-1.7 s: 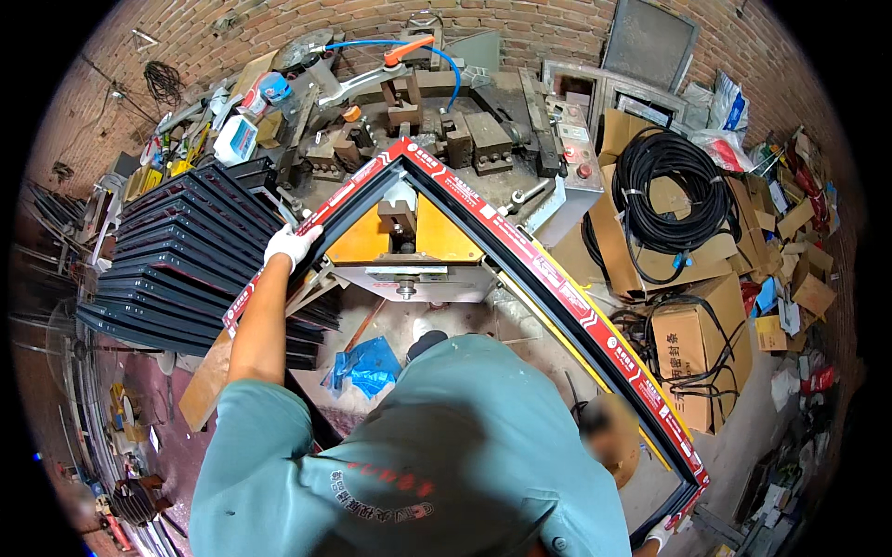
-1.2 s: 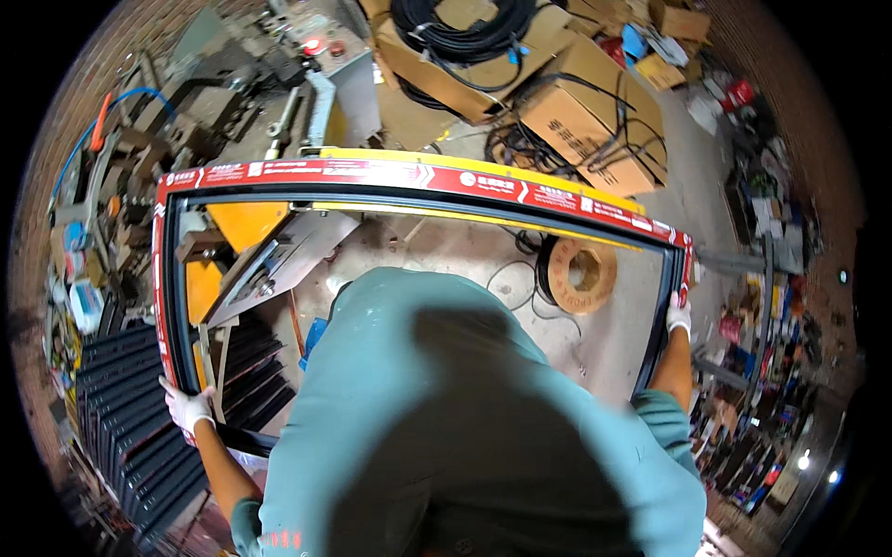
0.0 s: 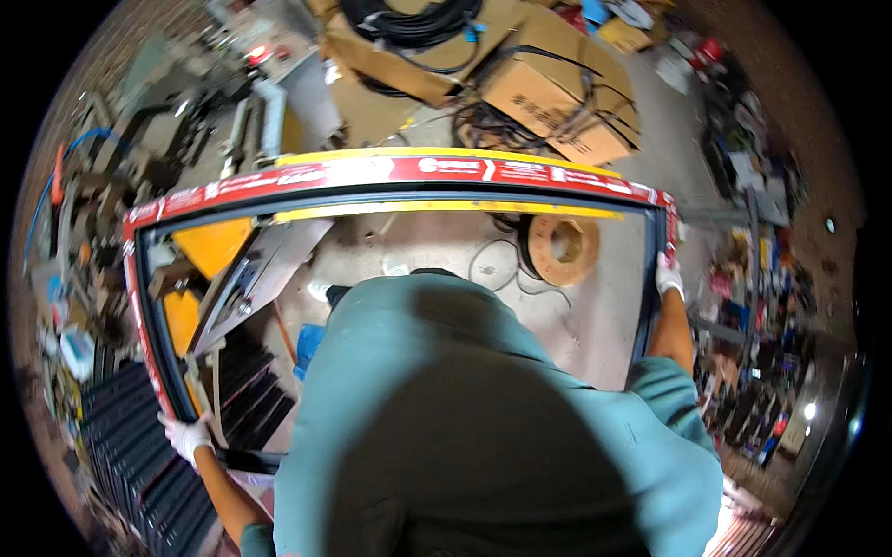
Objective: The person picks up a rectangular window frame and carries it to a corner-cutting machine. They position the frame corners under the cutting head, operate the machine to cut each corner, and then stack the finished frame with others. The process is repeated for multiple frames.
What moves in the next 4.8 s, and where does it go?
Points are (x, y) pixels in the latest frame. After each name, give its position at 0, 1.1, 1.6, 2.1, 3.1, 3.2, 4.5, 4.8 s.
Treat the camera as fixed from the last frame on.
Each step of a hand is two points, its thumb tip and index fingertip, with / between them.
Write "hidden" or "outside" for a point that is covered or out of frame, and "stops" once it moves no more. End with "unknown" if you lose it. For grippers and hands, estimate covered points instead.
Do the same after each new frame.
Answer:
black window frame with red tape: (390, 181) (147, 215) (150, 211) (152, 209) (152, 210) (152, 210) stops
silver swing arm with pneumatic clamp cylinder: (53, 237) (53, 237) (53, 237) (53, 237) (53, 237) (53, 237) (53, 237) (50, 259)
left hand: (205, 417)/(158, 409) (175, 367)/(143, 367) (157, 240)/(146, 249) (157, 233)/(152, 251) (157, 233)/(151, 253) (156, 233)/(150, 253) (112, 256)/(113, 269) (61, 246)/(54, 250)
right hand: (657, 253)/(668, 259) (412, 159)/(403, 122) (180, 210)/(185, 183) (173, 219)/(186, 189) (174, 219)/(187, 189) (173, 219)/(186, 189) (193, 217)/(205, 185) (189, 215)/(201, 183)

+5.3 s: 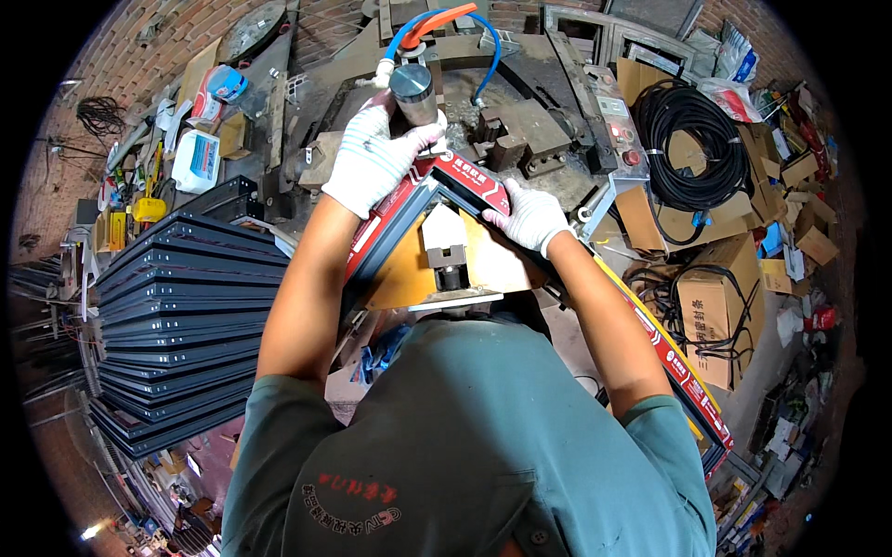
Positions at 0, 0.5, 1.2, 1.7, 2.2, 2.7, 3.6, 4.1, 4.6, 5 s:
left hand: (440, 130)/(427, 101) (387, 196)/(365, 172) (406, 225)/(376, 216) (406, 220)/(379, 218) (402, 219)/(380, 210) stops

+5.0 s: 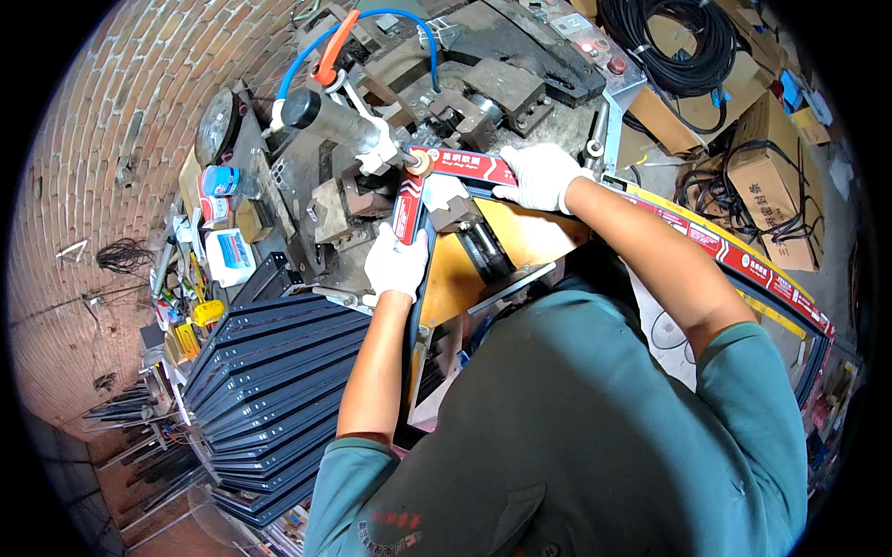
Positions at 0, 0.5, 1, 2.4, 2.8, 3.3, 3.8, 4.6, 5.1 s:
black window frame with red tape: (432, 162) (430, 162) (419, 165) (391, 236) (364, 370) (435, 414) (470, 420) (559, 490) (563, 487)
silver swing arm with pneumatic clamp cylinder: (339, 125) (339, 125) (290, 170) (291, 119) stops
left hand: (423, 233)/(398, 235) (389, 214)/(373, 209) (303, 146)/(288, 159) (480, 465)/(495, 454) (461, 500)/(469, 484) (475, 508)/(484, 499) (489, 509)/(496, 505) (559, 547)/(552, 548) (576, 524)/(568, 527)
right hand: (500, 192)/(514, 167) (495, 191)/(510, 164) (491, 192)/(508, 170) (610, 240)/(621, 222) (600, 355)/(596, 327) (595, 274)/(589, 275) (618, 282)/(608, 277) (662, 397)/(661, 381) (672, 385)/(672, 371)

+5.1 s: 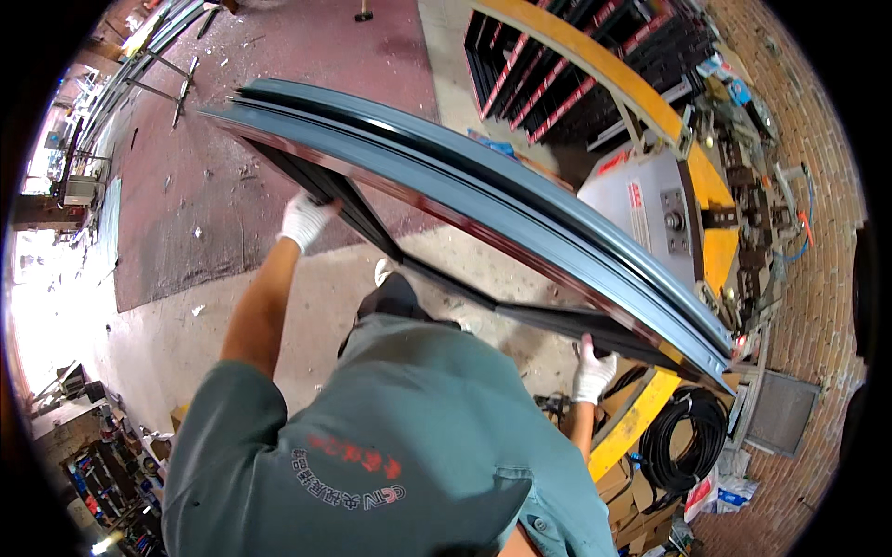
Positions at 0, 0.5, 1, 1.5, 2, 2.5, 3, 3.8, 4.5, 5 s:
black window frame with red tape: (474, 188) (358, 50) (238, 65) (215, 59) outside outside outside outside outside outside
left hand: (338, 201)/(329, 191) (265, 157)/(255, 160) (185, 220)/(185, 223) (209, 235)/(214, 251) (185, 114)/(181, 130) outside outside outside outside outside
right hand: (588, 333)/(593, 334) (559, 213)/(578, 207) (350, 51)/(368, 48) (301, 23)/(309, 17) outside outside outside outside/(549, 1) outside/(557, 0) (507, 4)/(520, 5)

